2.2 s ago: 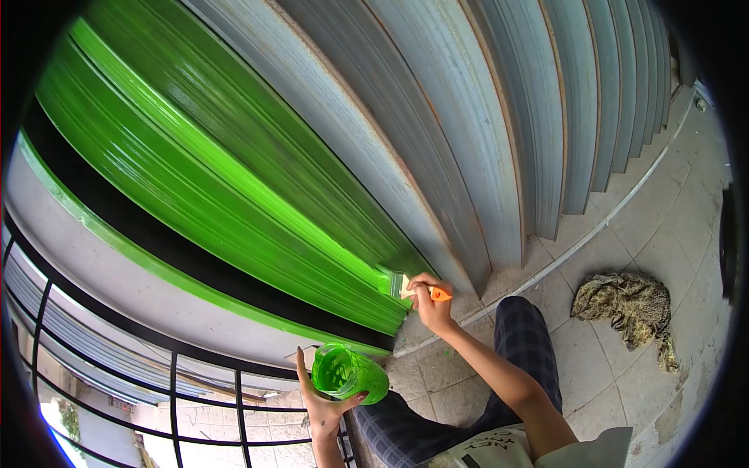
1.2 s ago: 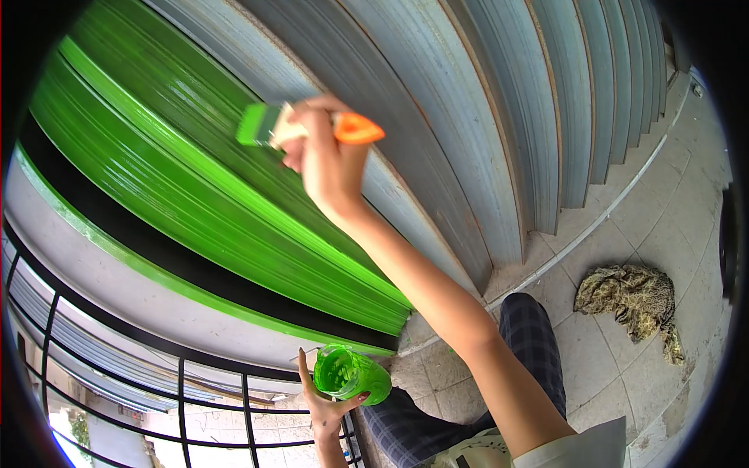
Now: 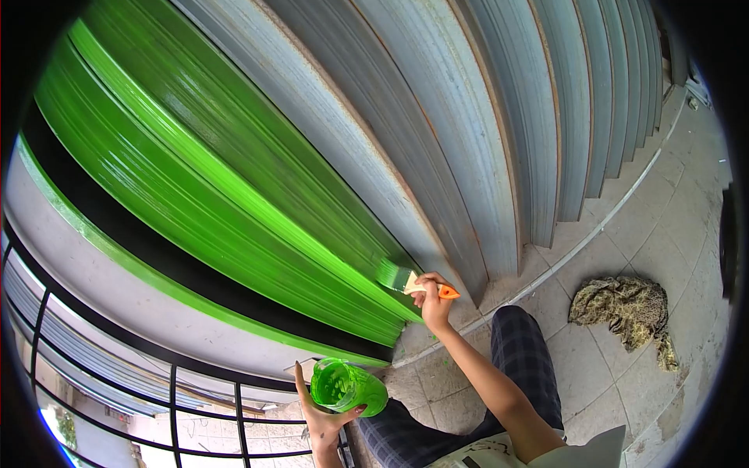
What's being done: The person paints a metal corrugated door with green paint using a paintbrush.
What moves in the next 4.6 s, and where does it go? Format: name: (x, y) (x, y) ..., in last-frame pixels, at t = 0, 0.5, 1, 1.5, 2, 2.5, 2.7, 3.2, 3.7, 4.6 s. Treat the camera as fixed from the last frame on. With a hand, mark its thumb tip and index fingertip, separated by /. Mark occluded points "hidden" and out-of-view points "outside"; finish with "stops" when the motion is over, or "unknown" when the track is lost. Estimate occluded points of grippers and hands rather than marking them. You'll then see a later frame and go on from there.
paintbrush with orange-tipped handle: (417, 283) (378, 226) (401, 253) (451, 308) hidden hidden hidden hidden hidden hidden
plastic jar of green paint: (348, 388) (351, 389) (338, 375) (182, 353) hidden hidden hidden hidden hidden hidden
left hand: (366, 408)/(301, 364) (367, 408)/(303, 365) (359, 398)/(287, 346) (200, 409)/(155, 299) unknown
right hand: (427, 279)/(418, 283) (389, 219)/(379, 225) (401, 245)/(392, 251) (458, 301)/(454, 304) unknown

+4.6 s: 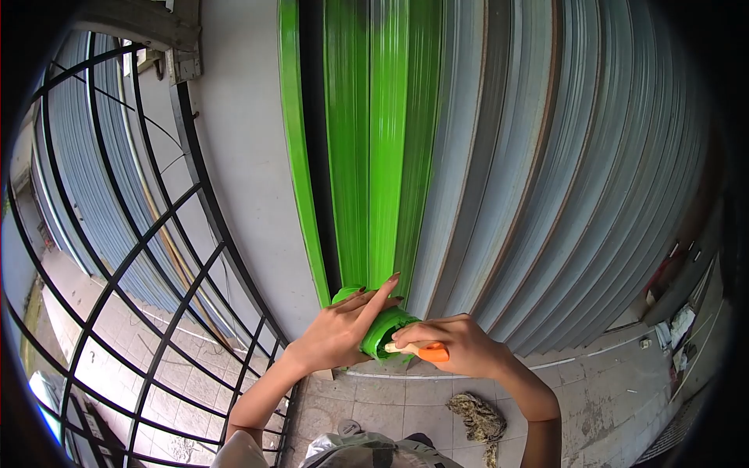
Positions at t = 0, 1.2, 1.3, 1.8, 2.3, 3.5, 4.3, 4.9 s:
paintbrush with orange-tipped handle: (412, 349) (416, 276) (423, 260) (463, 68) (458, 23) (429, 79) outside (431, 24)
plastic jar of green paint: (377, 325) (374, 301) (380, 292) (413, 231) (407, 234) (411, 222) (410, 228) (412, 231)
left hand: (371, 349)/(392, 275) (382, 331)/(340, 257) (388, 323)/(344, 252) (430, 249)/(396, 218) (411, 255)/(402, 219) (408, 245)/(409, 214) (408, 253)/(408, 222) (410, 254)/(410, 222)
right hand: (414, 350)/(403, 339) (414, 278)/(419, 264) (422, 265)/(423, 254) (460, 77)/(461, 66) (459, 26)/(451, 12) (442, 76)/(431, 77) (437, 1)/outside (435, 33)/(427, 28)

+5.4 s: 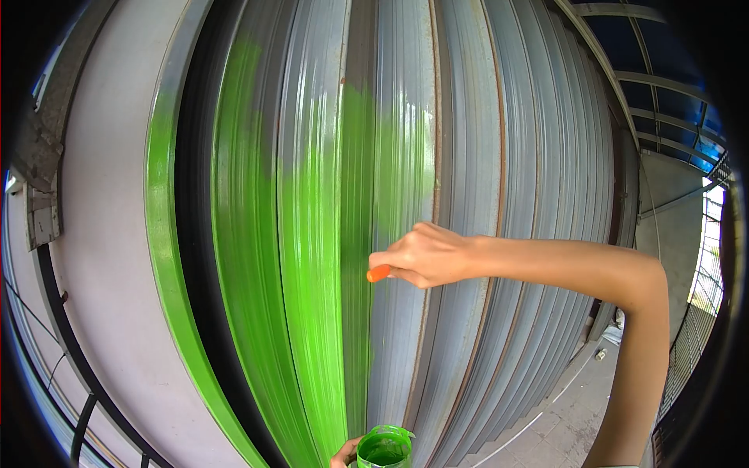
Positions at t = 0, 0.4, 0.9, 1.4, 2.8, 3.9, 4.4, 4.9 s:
paintbrush with orange-tipped handle: (382, 270) (417, 136) (410, 110) (393, 264) (434, 398) (471, 454) (466, 436) (460, 363)
plastic jar of green paint: (384, 450) (393, 450) (394, 452) (380, 454) (371, 453) (426, 453) (428, 452) (388, 431)
left hand: outside/(375, 437) outside/(383, 440) outside/(383, 436) outside/(371, 438) outside/(353, 434) (428, 467)/(434, 430) outside/(424, 429) (408, 455)/(368, 416)
right hand: (394, 265)/(369, 267) (427, 128)/(417, 135) (412, 115)/(406, 109) (404, 261)/(390, 260) (426, 413)/(423, 398) (465, 459)/(464, 456) (460, 448)/(459, 435) (459, 365)/(466, 347)

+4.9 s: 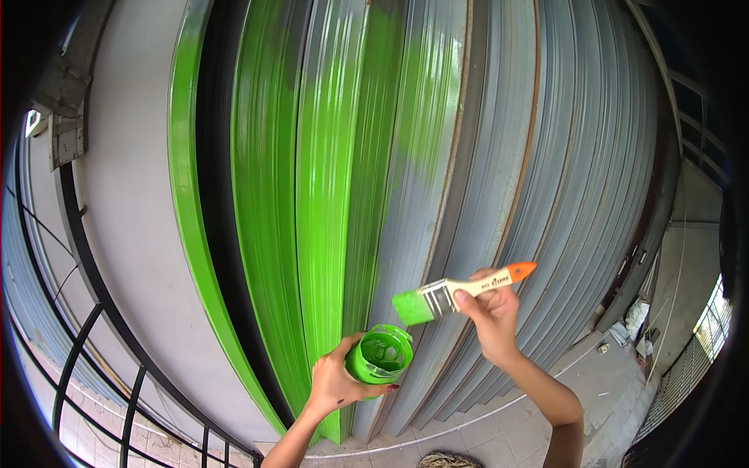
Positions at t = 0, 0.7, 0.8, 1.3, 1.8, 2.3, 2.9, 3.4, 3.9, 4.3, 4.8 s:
paintbrush with orange-tipped handle: (462, 291) (387, 176) (380, 240) (389, 154) (397, 86) (405, 187) (371, 315) (315, 384) (323, 370) (358, 352) (421, 216)
plastic jar of green paint: (378, 357) (341, 382) (339, 384) (334, 389) (331, 389) (327, 390) (314, 376) (308, 367) (309, 366) (318, 366) (334, 371)
left hand: (392, 387)/(362, 337) (339, 408)/(341, 360) (337, 410)/(339, 364) (332, 416)/(339, 369) (329, 415)/(335, 370) (325, 416)/(331, 371) (313, 402)/(315, 354) (306, 391)/(314, 344) (311, 389)/(316, 343) (322, 391)/(312, 343) (337, 398)/(329, 353)
right hand: (461, 293)/(471, 277) (396, 173)/(383, 172) (388, 239)/(377, 242) (408, 149)/(384, 149) (411, 98)/(386, 92) (422, 184)/(400, 182) (363, 325)/(354, 314) (323, 387)/(302, 375) (317, 376)/(313, 367) (352, 353)/(362, 345) (424, 217)/(417, 208)

